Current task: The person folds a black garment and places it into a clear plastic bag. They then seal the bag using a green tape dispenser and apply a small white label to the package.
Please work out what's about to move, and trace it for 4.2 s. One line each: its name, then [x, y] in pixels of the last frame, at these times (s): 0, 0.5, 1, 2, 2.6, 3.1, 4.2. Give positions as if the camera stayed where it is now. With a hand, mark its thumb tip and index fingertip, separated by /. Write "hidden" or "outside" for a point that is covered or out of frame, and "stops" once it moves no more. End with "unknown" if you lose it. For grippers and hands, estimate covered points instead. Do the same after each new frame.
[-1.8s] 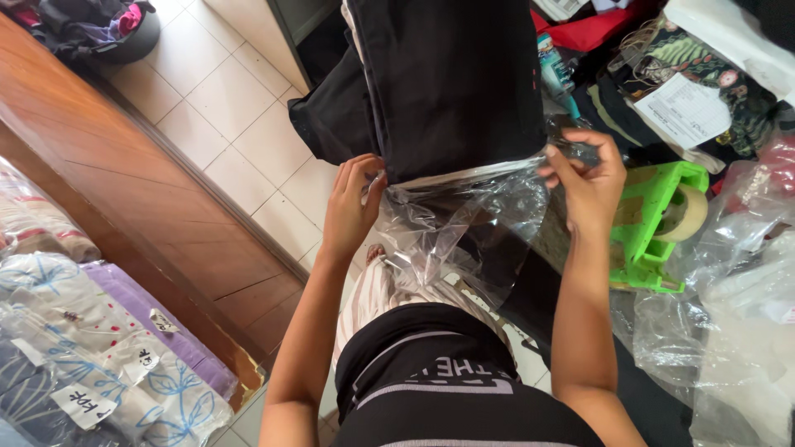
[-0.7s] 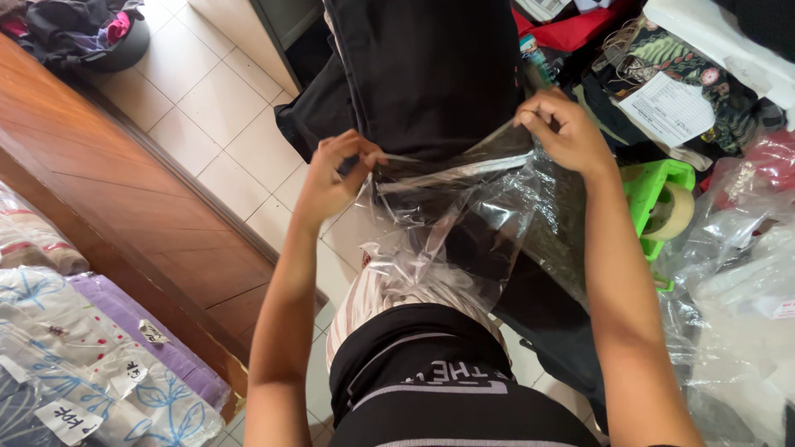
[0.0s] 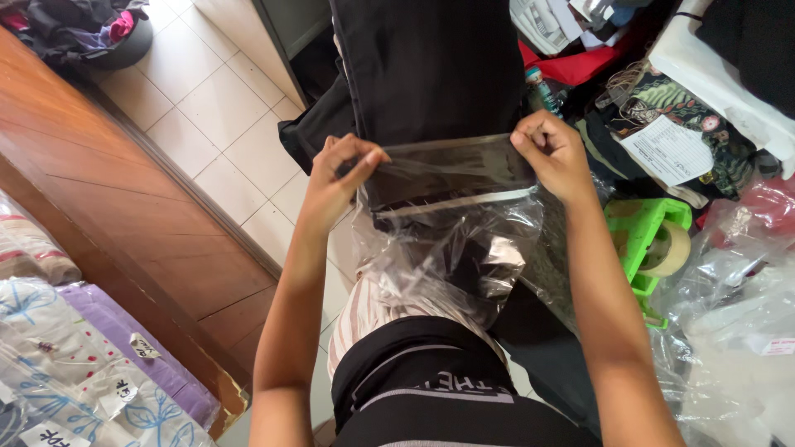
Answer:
clear plastic bag: [450, 223] [450, 212] [456, 205] [447, 175] [454, 182] [451, 186] [459, 130]
left hand: [379, 154]/[382, 159] [364, 171]/[365, 156] [361, 169]/[363, 160] [362, 99]/[355, 100] [370, 152]/[370, 144] [361, 127]/[359, 123] outside
right hand: [514, 137]/[521, 141] [538, 155]/[535, 142] [531, 115]/[533, 110] [511, 80]/[519, 78] [537, 136]/[530, 117] [528, 107]/[528, 108] [337, 124]/[358, 68]

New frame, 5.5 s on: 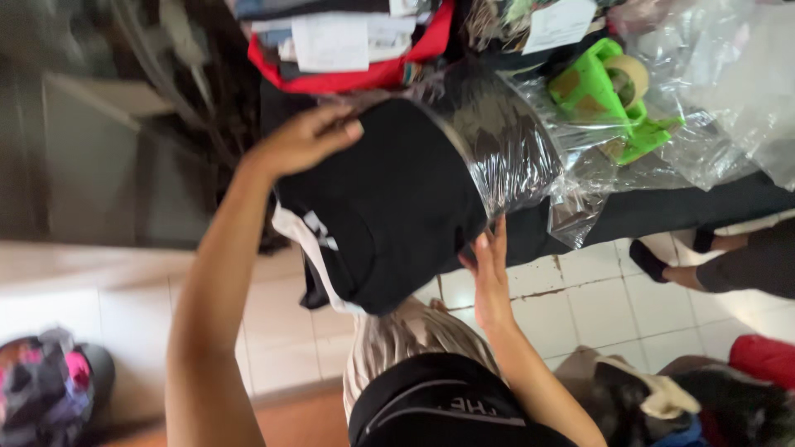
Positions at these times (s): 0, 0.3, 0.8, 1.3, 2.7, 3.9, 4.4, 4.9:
stack of folded clothes with black shirt on top: [410, 192] [429, 190] [435, 206] [432, 209] [429, 217] [435, 217] [431, 220] [429, 220]
clear plastic bag: [497, 143] [484, 119] [448, 122] [445, 125] [448, 134] [449, 156] [443, 160] [440, 157]
left hand: [362, 130]/[354, 110] [371, 151]/[363, 137] [364, 192]/[360, 188] [354, 217]/[356, 217] [386, 113]/[369, 97] [350, 168]/[353, 156] [360, 185]/[368, 167] [381, 144]/[363, 115]
right hand: [479, 242]/[500, 218] [482, 212]/[512, 192] [505, 195]/[503, 191] [509, 235]/[494, 231] [525, 143]/[524, 147] [528, 208]/[510, 204] [506, 223]/[510, 216] [510, 173]/[506, 166]

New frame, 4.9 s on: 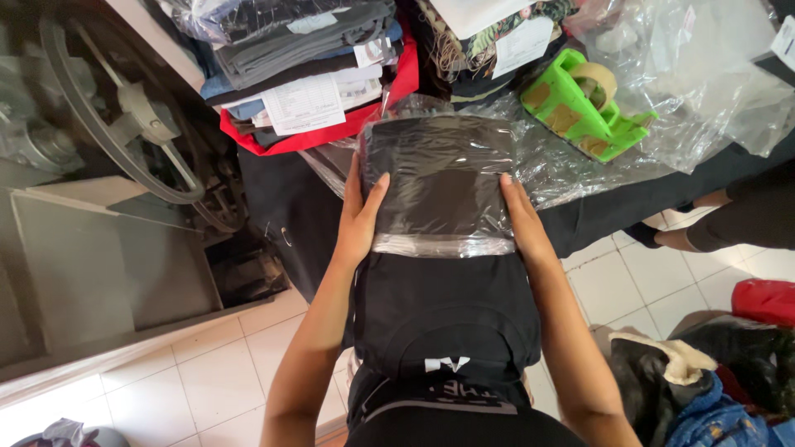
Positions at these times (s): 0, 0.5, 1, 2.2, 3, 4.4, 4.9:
clear plastic bag: [439, 181] [445, 201] [445, 194] [442, 183] [446, 178] [447, 190] [444, 206]
left hand: [380, 183]/[355, 156] [376, 253]/[361, 224] [399, 212]/[364, 165] [382, 241]/[383, 231] [386, 243]/[382, 233] [375, 258]/[378, 258] [349, 272]/[348, 259]
right hand: [509, 183]/[501, 174] [520, 260]/[521, 229] [508, 198]/[518, 167] [512, 238]/[511, 231] [515, 234]/[512, 227] [507, 262]/[512, 257] [542, 264]/[542, 249]

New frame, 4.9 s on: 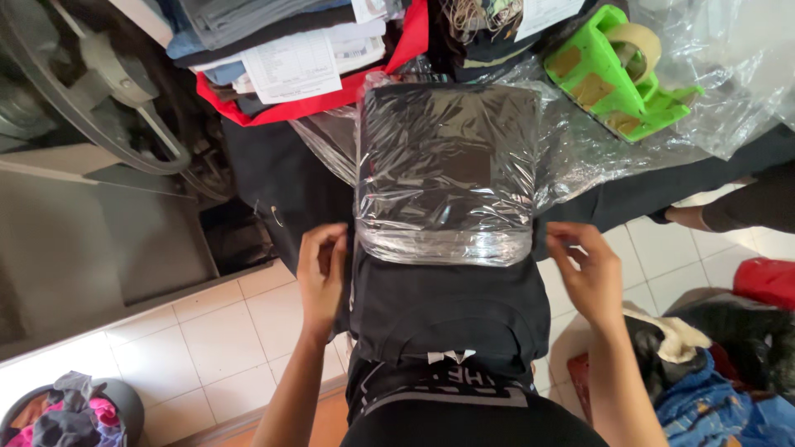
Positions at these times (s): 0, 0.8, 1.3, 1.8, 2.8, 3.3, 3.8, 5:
stack of folded clothes with black shirt on top: [448, 226] [452, 211] [455, 213] [454, 209] [455, 234] stops
clear plastic bag: [447, 174] [452, 152] [456, 153] [454, 146] [447, 160] [443, 157] [444, 160] [448, 176]
left hand: [341, 240]/[341, 226] [360, 213]/[358, 189] [361, 223]/[358, 213] [358, 206]/[360, 192] [379, 247]/[361, 228] [356, 274]/[341, 241] [351, 258]/[345, 241] [371, 287]/[373, 278]
right hand: [548, 242]/[549, 227] [529, 215]/[529, 201] [536, 248]/[534, 236] [525, 221]/[517, 206] [498, 295]/[493, 274] [533, 265]/[533, 235] [537, 240]/[539, 226] [541, 278]/[547, 269]

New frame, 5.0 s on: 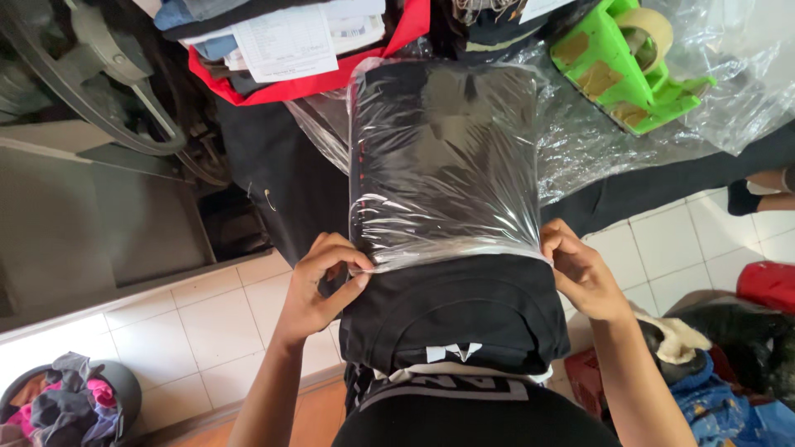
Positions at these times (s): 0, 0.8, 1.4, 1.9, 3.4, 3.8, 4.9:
stack of folded clothes with black shirt on top: [447, 221] [441, 212] [444, 212] [450, 210] [485, 98] [504, 64] outside
clear plastic bag: [445, 164] [435, 159] [442, 166] [456, 163] hidden [459, 204] [427, 134]
left hand: [365, 277]/[367, 268] [362, 264]/[368, 252] [381, 301]/[389, 289] [315, 260]/[333, 255] [365, 172]/[325, 126] [388, 168]/[355, 135] [324, 110]/[360, 84]
right hand: [539, 269]/[545, 261] [531, 251]/[536, 224] [528, 264]/[550, 240] [571, 258]/[573, 241] [568, 158]/[596, 118] [519, 177]/[552, 153] [484, 100]/[486, 82]

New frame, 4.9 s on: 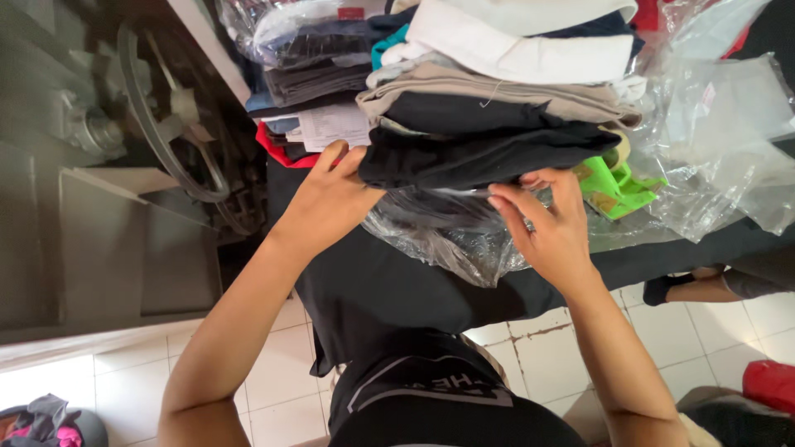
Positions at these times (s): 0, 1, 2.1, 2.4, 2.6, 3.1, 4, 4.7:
stack of folded clothes with black shirt on top: [497, 106] [492, 104] [492, 104] [492, 104] [498, 108] [509, 209] [408, 301] [410, 306]
clear plastic bag: [447, 223] [448, 209] [473, 220] [463, 221] [465, 209] [446, 224] [416, 246] [421, 255]
left hand: [360, 195]/[392, 177] [391, 167]/[393, 157] [387, 192]/[391, 189] [361, 176]/[330, 165] [349, 137]/[360, 115] [364, 242]/[377, 173] [350, 346]/[344, 332] [372, 371]/[353, 364]
right hand: [496, 201]/[499, 189] [519, 194]/[524, 185] [571, 189]/[578, 182] [644, 164]/[640, 143] [624, 162]/[562, 165] [608, 218]/[593, 185] [500, 338]/[496, 322] [490, 343]/[500, 331]

